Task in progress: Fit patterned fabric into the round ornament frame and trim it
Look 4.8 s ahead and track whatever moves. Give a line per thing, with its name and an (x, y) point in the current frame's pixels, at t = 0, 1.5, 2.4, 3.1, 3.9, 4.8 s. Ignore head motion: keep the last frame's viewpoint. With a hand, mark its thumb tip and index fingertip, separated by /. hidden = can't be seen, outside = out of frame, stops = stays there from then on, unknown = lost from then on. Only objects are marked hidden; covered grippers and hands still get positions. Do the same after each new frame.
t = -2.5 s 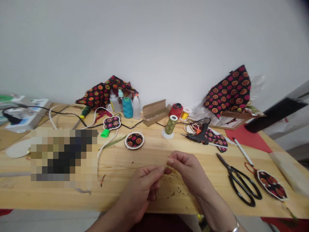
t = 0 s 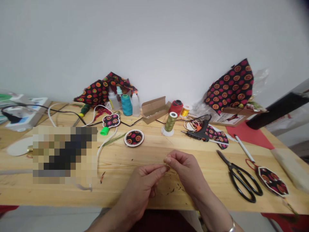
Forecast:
olive green thread bundle: (167, 166) (163, 162) (160, 163) (162, 164) (164, 166) (165, 164)
left hand: (168, 166)/(170, 175) (162, 162)/(163, 166) (159, 163)/(159, 167) (161, 162)/(162, 167) (163, 166)/(165, 171) (164, 164)/(165, 169)
right hand: (165, 158)/(170, 167) (166, 165)/(161, 160) (163, 168)/(159, 164) (169, 164)/(168, 170) (170, 161)/(167, 169) (167, 163)/(164, 161)

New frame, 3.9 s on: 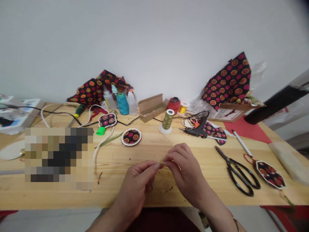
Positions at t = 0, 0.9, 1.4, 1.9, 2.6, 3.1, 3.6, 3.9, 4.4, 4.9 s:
olive green thread bundle: (161, 164) (162, 162) (161, 164) (163, 164) (164, 172) (170, 164) (179, 157) (171, 161) (173, 159) (179, 150)
left hand: (160, 164)/(163, 169) (161, 163)/(163, 167) (162, 164)/(165, 170) (160, 160)/(168, 167) (155, 158)/(164, 163) (154, 158)/(156, 157) (141, 151)/(144, 150) (161, 153)/(167, 146) (171, 160)/(174, 167) (163, 156)/(164, 162)
right hand: (167, 159)/(164, 167) (165, 162)/(162, 159) (161, 164)/(162, 164) (165, 159)/(168, 164) (170, 155)/(174, 163) (179, 152)/(183, 159) (189, 146)/(192, 153) (176, 151)/(177, 158) (177, 152)/(179, 159) (201, 141)/(201, 147)

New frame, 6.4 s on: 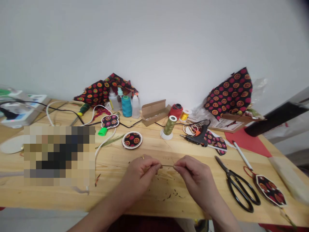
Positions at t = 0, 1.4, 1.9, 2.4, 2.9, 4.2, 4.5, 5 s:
olive green thread bundle: (167, 166) (160, 181) (159, 183) (160, 171) (162, 173) (161, 171) (163, 172) (163, 174)
large black scissors: (234, 180) (234, 180) (234, 180) (234, 180) (234, 180) (234, 178) (196, 198) (189, 202)
left hand: (160, 165)/(161, 174) (161, 167)/(163, 168) (163, 169)/(164, 172) (162, 167)/(163, 175) (165, 173)/(166, 182) (162, 170)/(164, 174) (162, 171)/(164, 178) (161, 174)/(163, 185)
right hand: (178, 166)/(176, 173) (168, 185)/(164, 195) (165, 192)/(162, 201) (172, 183)/(169, 186) (172, 163)/(165, 161) (232, 185)/(233, 177) (196, 218)/(189, 197) (181, 217)/(184, 223)

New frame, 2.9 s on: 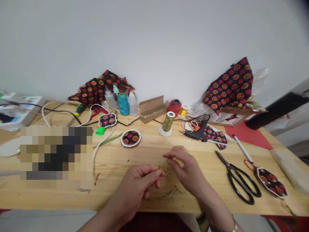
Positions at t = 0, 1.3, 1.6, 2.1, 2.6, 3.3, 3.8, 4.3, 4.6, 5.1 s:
olive green thread bundle: (161, 170) (160, 168) (162, 169) (161, 171) (162, 173) (162, 175) (162, 176) (164, 179) (162, 174) (165, 177)
large black scissors: (235, 175) (234, 171) (196, 193) (189, 197) (188, 198) (185, 195) (185, 197) (186, 195) (199, 187) (217, 167)
left hand: (163, 170)/(165, 179) (160, 167)/(163, 171) (160, 168)/(162, 175) (159, 170)/(161, 181) (161, 173)/(165, 184) (161, 175)/(164, 187) (160, 175)/(162, 187) (161, 176)/(168, 185) (159, 172)/(164, 179) (161, 174)/(167, 182)
right hand: (171, 160)/(164, 157) (232, 179)/(233, 170) (196, 213)/(189, 193) (180, 212)/(184, 218) (183, 212)/(182, 212) (177, 207)/(185, 211) (177, 211)/(183, 216) (191, 203)/(183, 216) (190, 191)/(197, 195) (211, 167)/(208, 166)

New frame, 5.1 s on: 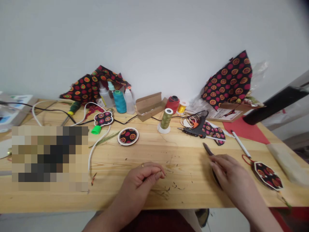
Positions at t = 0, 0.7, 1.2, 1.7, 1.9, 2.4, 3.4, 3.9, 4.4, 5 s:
olive green thread bundle: (164, 175) (164, 175) (157, 172) (158, 169) (159, 168) (157, 169) (160, 167) (161, 168) (161, 172) (161, 169)
large black scissors: (216, 164) (222, 167) stops
left hand: (159, 172)/(165, 180) (163, 177)/(169, 185) (160, 168)/(161, 179) (160, 169)/(158, 186) (160, 170)/(158, 187) (160, 168)/(159, 185) (160, 169)/(160, 183) (161, 169)/(159, 186) (162, 172)/(162, 189) (162, 169)/(163, 184)
right hand: (210, 163)/(207, 162) (163, 170)/(166, 173) (155, 177)/(155, 179) (157, 171)/(160, 169) (157, 171)/(159, 165) (158, 169)/(161, 170) (160, 166)/(163, 169) (161, 166)/(159, 164) (159, 169)/(163, 171) (161, 164)/(165, 169)

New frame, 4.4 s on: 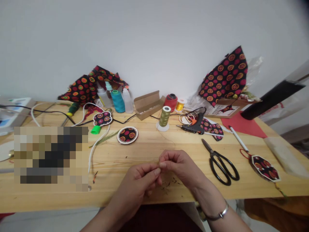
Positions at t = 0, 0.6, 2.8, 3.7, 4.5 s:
olive green thread bundle: (160, 168) (160, 165) (147, 154) (128, 151) (154, 160)
right hand: (158, 165)/(162, 167) (160, 160)/(164, 165) (153, 160)/(145, 166) (167, 141)/(166, 147) (159, 154)/(156, 163)

